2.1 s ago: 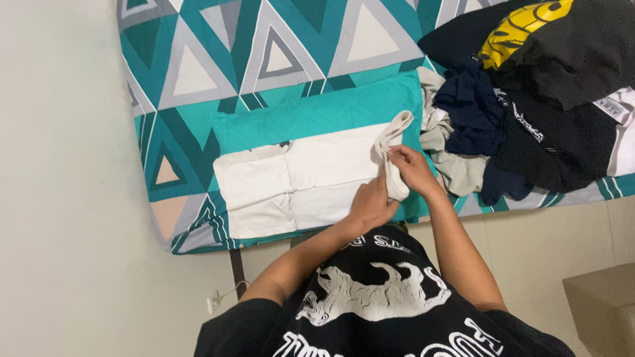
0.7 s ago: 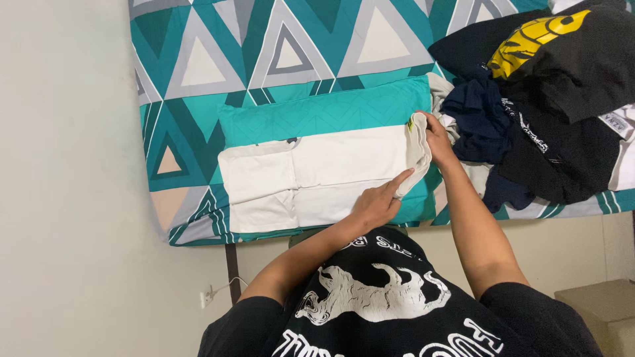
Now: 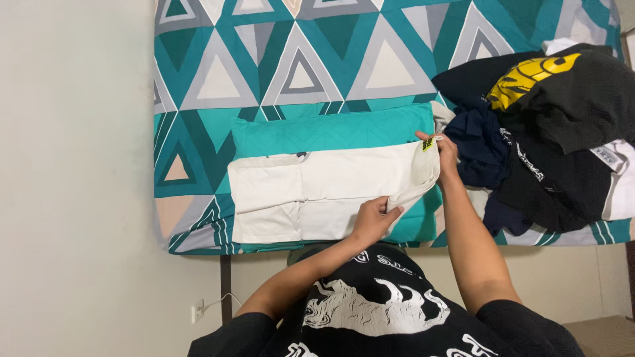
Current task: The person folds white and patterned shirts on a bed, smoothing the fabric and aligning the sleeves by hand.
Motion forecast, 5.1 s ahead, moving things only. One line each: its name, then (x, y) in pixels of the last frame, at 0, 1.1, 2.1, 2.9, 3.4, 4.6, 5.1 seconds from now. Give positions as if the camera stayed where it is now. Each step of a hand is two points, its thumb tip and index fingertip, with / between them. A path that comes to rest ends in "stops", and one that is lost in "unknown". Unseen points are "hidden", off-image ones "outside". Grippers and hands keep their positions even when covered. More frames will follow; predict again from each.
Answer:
white T-shirt with black Sadex print: (332, 191) (322, 178) (320, 185) (315, 187) (308, 192) (307, 190) (291, 183)
left hand: (401, 210)/(401, 207) (368, 212)/(367, 195) (326, 218)/(330, 197) (301, 220)/(307, 204) (285, 222)/(290, 218) (268, 220)/(268, 218) (256, 218)/(256, 211)
right hand: (437, 141)/(429, 141) (384, 112)/(376, 115) (299, 133)/(321, 153) (268, 145)/(280, 150) (270, 158)/(273, 151) (261, 161)/(273, 150) (260, 142)/(263, 136)

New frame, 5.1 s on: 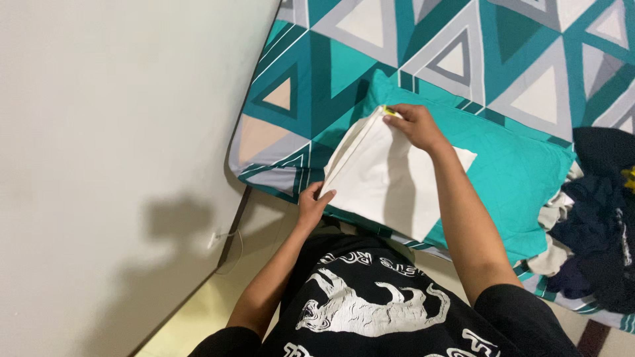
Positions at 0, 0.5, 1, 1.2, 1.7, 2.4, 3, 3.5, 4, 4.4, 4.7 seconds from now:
white T-shirt with black Sadex print: (392, 176) (476, 144) (530, 152) (453, 165) (404, 157) (428, 135) (398, 156) (397, 149) (410, 172) stops
left hand: (334, 192)/(333, 184) (412, 121)/(411, 105) (466, 95)/(481, 85) (395, 97)/(415, 89) (330, 171)/(322, 177) (350, 123)/(352, 121) (372, 83)/(360, 72) (348, 149)/(342, 149) (361, 151)/(359, 150) (367, 127)/(362, 129) (380, 109)/(376, 113)
right hand: (386, 119)/(386, 112) (554, 131)/(559, 111) (555, 210)/(575, 206) (405, 214)/(412, 196) (463, 190)/(474, 181) (492, 150)/(484, 149) (400, 224)/(390, 224) (447, 143)/(451, 141) (459, 173)/(450, 174) (454, 157)/(452, 155) (463, 135)/(458, 137)

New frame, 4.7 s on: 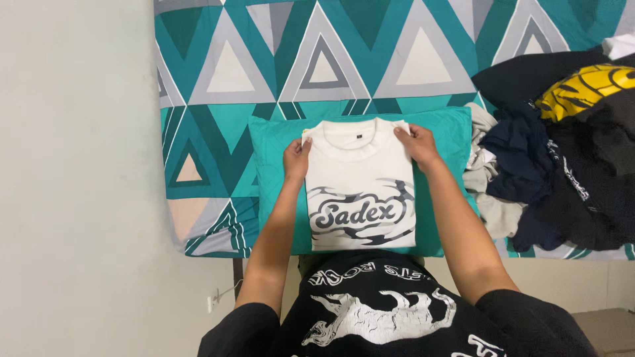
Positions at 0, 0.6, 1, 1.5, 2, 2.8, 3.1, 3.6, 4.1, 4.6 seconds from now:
white T-shirt with black Sadex print: (359, 185) (360, 189) (359, 192) (351, 180) (351, 180) (348, 177) (349, 184) (341, 180) (348, 175) (309, 194)
left hand: (310, 141)/(311, 144) (311, 141)/(307, 136) (308, 143)/(299, 134) (351, 176)/(338, 153) (343, 192)/(335, 169) (307, 216)/(302, 218) (299, 207)/(304, 212) (282, 202)/(277, 195) (299, 212)/(295, 189) (221, 167)/(222, 159)
right hand: (397, 131)/(395, 132) (395, 134)/(395, 123) (389, 135)/(388, 128) (364, 161)/(371, 136) (340, 188)/(340, 165) (388, 195)/(385, 191) (389, 195)/(382, 186) (404, 209)/(392, 188) (403, 205)/(406, 178) (387, 202)/(382, 189)

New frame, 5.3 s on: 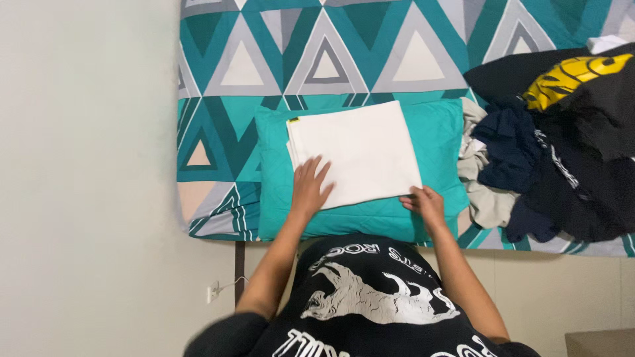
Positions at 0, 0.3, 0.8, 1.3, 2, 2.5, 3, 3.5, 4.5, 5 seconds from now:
white T-shirt with black Sadex print: (354, 154) (360, 155) (355, 156) (357, 155) (359, 171) (360, 176) (365, 182) (370, 185) (361, 184) (362, 191)
left hand: (332, 185)/(328, 163) (320, 210)/(318, 194) (318, 217)/(319, 205) (315, 202)/(304, 198) (300, 200)/(305, 196) (306, 213)/(304, 222) (317, 183)/(291, 161) (316, 152)/(315, 157) (330, 167)/(321, 146) (298, 150)/(299, 145)
right hand: (413, 189)/(410, 189) (419, 172)/(417, 177) (418, 165)/(417, 167) (419, 159)/(418, 165) (421, 180)/(423, 188) (425, 197)/(425, 195) (431, 182)/(430, 173) (426, 142)/(427, 136) (405, 155)/(419, 134) (334, 172)/(336, 149)

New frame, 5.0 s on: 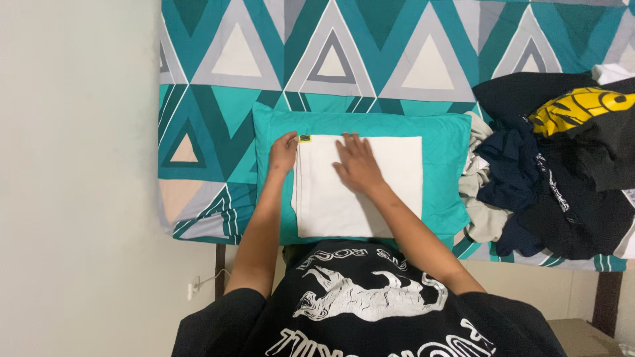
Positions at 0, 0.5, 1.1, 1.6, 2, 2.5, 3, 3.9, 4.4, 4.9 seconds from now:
white T-shirt with black Sadex print: (359, 186) (355, 190) (353, 188) (354, 191) (356, 198) (358, 190) (376, 141) (362, 157) (362, 158) (366, 161)
left hand: (296, 137)/(297, 131) (298, 135)/(305, 140) (312, 137)/(308, 136) (308, 141)/(307, 144) (313, 147)/(307, 151) (311, 141)/(303, 139) (309, 103)/(305, 101) (303, 196)/(302, 185) (306, 189)/(303, 187) (320, 169)/(317, 161)
right hand: (335, 164)/(339, 141) (299, 144)/(300, 137) (324, 138)/(330, 141) (389, 140)/(399, 148) (410, 148)/(409, 151) (413, 159)/(410, 154) (446, 123)/(447, 111) (414, 210)/(411, 196) (385, 197)/(384, 191) (406, 170)/(406, 163)

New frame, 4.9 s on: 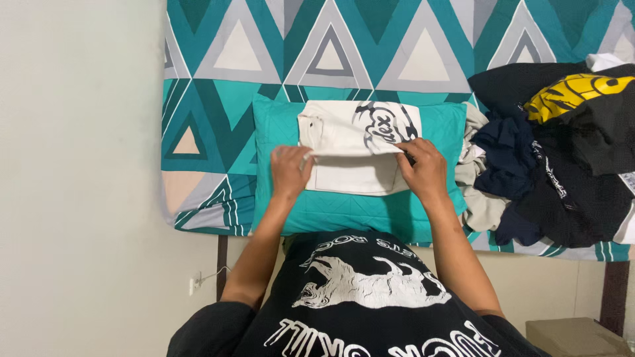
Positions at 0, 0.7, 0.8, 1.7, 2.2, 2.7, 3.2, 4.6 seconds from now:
white T-shirt with black Sadex print: (359, 147) (367, 121) (363, 125) (357, 171) (354, 171) (348, 154) (348, 148) (351, 153)
left hand: (314, 157)/(311, 150) (262, 84)/(264, 75) (228, 91)/(229, 74) (263, 155)/(257, 139) (258, 149)/(251, 160) (239, 112)/(239, 108) (242, 197)/(246, 202) (262, 238)/(259, 240)
right hand: (398, 154)/(398, 147) (454, 128)/(456, 122) (475, 124)/(478, 117) (403, 168)/(411, 147) (449, 153)/(450, 147) (428, 111)/(446, 92) (438, 194)/(448, 188) (428, 214)/(428, 212)

